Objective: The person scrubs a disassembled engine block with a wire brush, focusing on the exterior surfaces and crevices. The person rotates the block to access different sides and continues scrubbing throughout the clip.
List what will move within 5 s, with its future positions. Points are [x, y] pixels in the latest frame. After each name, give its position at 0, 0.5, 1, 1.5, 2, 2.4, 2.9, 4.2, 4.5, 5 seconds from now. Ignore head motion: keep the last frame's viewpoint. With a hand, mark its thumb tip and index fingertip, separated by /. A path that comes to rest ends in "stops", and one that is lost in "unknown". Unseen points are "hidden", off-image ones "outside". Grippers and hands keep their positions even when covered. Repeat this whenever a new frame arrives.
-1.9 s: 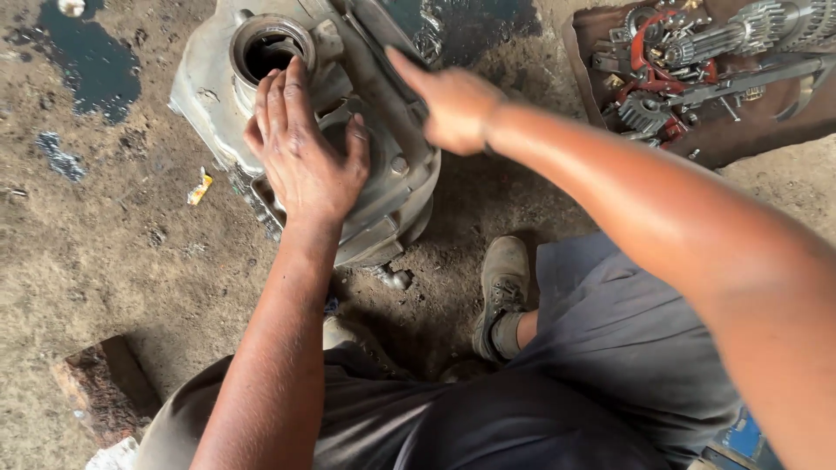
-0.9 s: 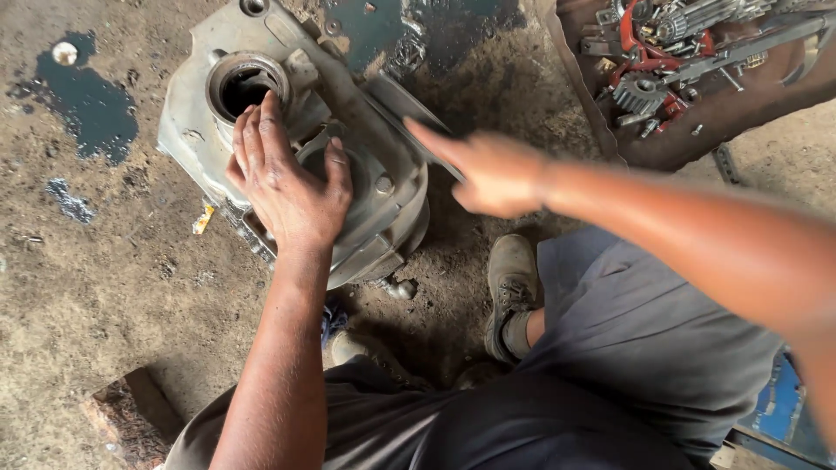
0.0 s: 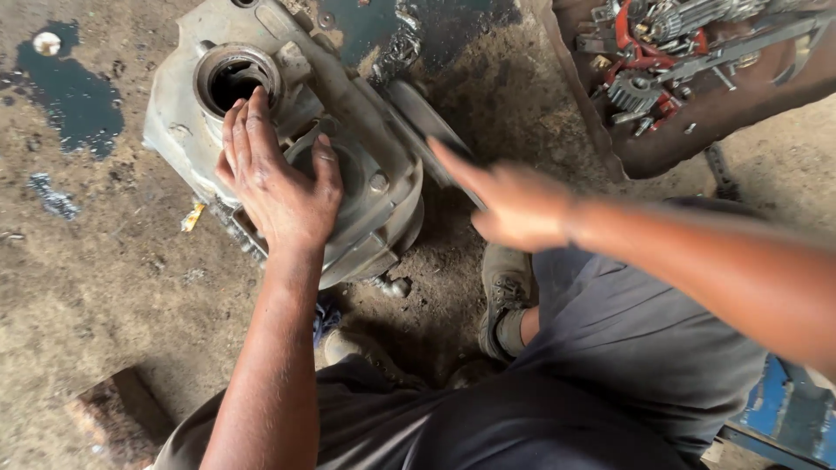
wire brush: [431, 137] [404, 100] [389, 75] [386, 92] [354, 56] [413, 124] [441, 163] [377, 74] [454, 159] [420, 115]
right hand: [481, 218]/[435, 136] [456, 188]/[415, 108] [442, 141]/[406, 54] [454, 167]/[417, 91] [416, 132]/[376, 46] [473, 203]/[439, 122] [490, 231]/[459, 148] [448, 152]/[400, 80] [501, 227]/[458, 151] [473, 197]/[434, 120]

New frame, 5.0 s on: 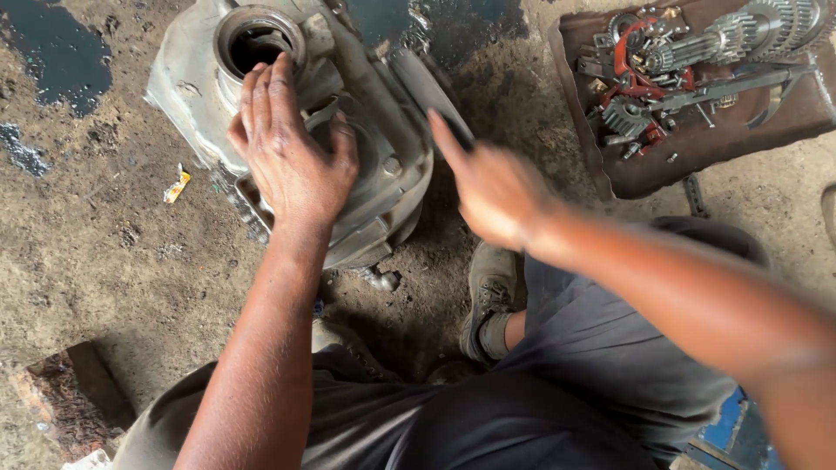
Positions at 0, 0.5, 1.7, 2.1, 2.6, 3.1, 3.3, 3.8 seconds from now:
wire brush: [432, 104] [391, 37] outside [381, 57] [423, 92] [402, 66] [343, 15] [407, 101]
right hand: [476, 190]/[446, 110] [444, 116]/[422, 30] [350, 32]/outside [414, 107]/[404, 68] [447, 123]/[435, 85] [432, 102]/[421, 64] [370, 62]/[360, 19] [434, 142]/[423, 100]

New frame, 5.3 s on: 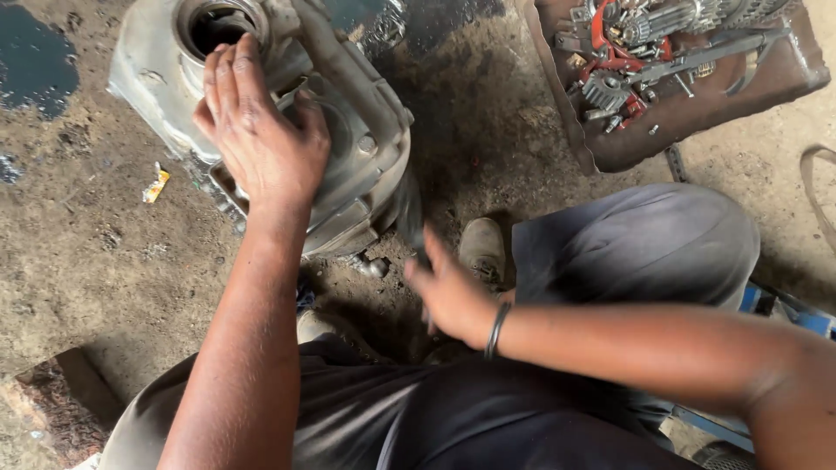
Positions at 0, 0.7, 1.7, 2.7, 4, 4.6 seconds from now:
gray metal engine block: [274, 107] [286, 118] [227, 164] [212, 165] [184, 145] [154, 182]
wire brush: [411, 225] [440, 39] [312, 63] [340, 107] [283, 26] [291, 64]
left hand: [290, 96]/[239, 37] [252, 88]/[174, 21] [184, 92]/[131, 89] [194, 123]/[97, 94] unknown
right hand: [407, 242]/[417, 203] [412, 79]/[445, 55] [319, 134]/[337, 82] [318, 148]/[333, 144] [270, 42]/[282, 36] [339, 112]/[326, 57]

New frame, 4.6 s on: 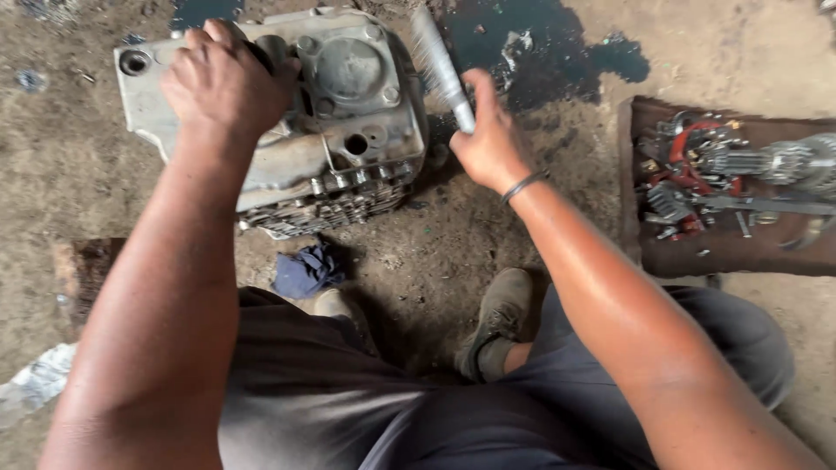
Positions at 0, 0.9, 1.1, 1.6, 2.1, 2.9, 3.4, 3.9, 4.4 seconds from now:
gray metal engine block: [290, 115] [244, 120] [218, 123] [150, 126] stops
wire brush: [443, 70] [403, 42] [450, 143] [333, 153] [266, 136] [324, 178] [383, 118] [298, 93] [301, 133]
left hand: [294, 61]/[206, 22] [275, 40]/[242, 28] [269, 35]/[237, 17] [272, 31]/outside [283, 45]/[247, 3] outside/[240, 9] outside/[53, 11] outside/[54, 2] outside
right hand: [462, 128]/[474, 78] [432, 112]/[422, 38] [478, 214]/[471, 145] [399, 179]/[367, 145] [304, 166]/[279, 153] [375, 207]/[348, 168] [403, 200]/[401, 158] [297, 142]/[314, 130] [285, 172]/[312, 139]

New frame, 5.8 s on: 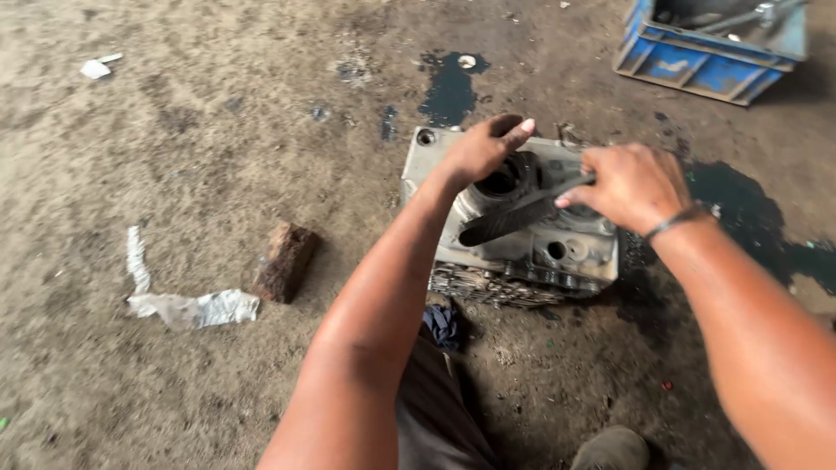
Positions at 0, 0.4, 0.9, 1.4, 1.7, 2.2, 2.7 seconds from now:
wire brush: [520, 214] [499, 220] [499, 220] [559, 197] [459, 217] [576, 257] [572, 261]
left hand: [532, 126]/[518, 120] [528, 124]/[516, 117] [514, 121]/[505, 116] [512, 119]/[500, 115] [510, 118]/[498, 113] [524, 138]/[497, 119] [525, 135]/[504, 125]
right hand: [560, 203]/[593, 177] [545, 210]/[577, 185] [540, 214]/[582, 197] [589, 201]/[631, 177] [485, 230]/[524, 224] [624, 276]/[655, 287] [623, 279]/[655, 295]

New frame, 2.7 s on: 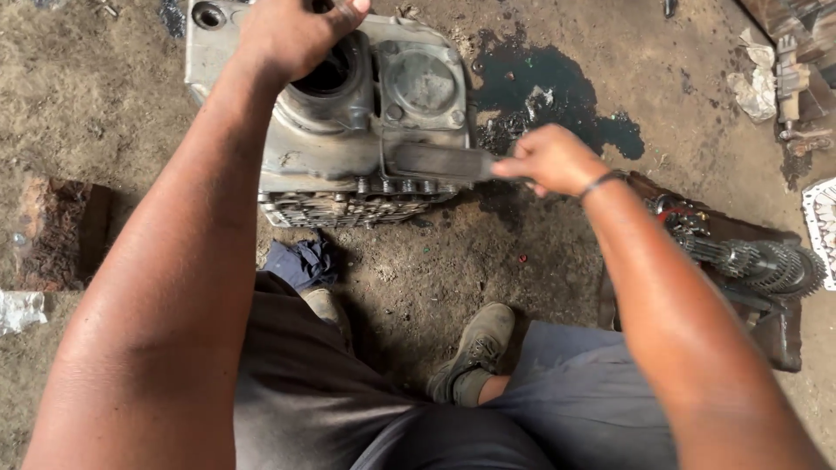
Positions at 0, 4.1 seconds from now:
gray metal engine block: [337, 110] [399, 119]
wire brush: [447, 162] [440, 190]
left hand: [361, 10]/outside [355, 30]/[333, 18]
right hand: [496, 170]/[526, 179] [482, 207]/[505, 212]

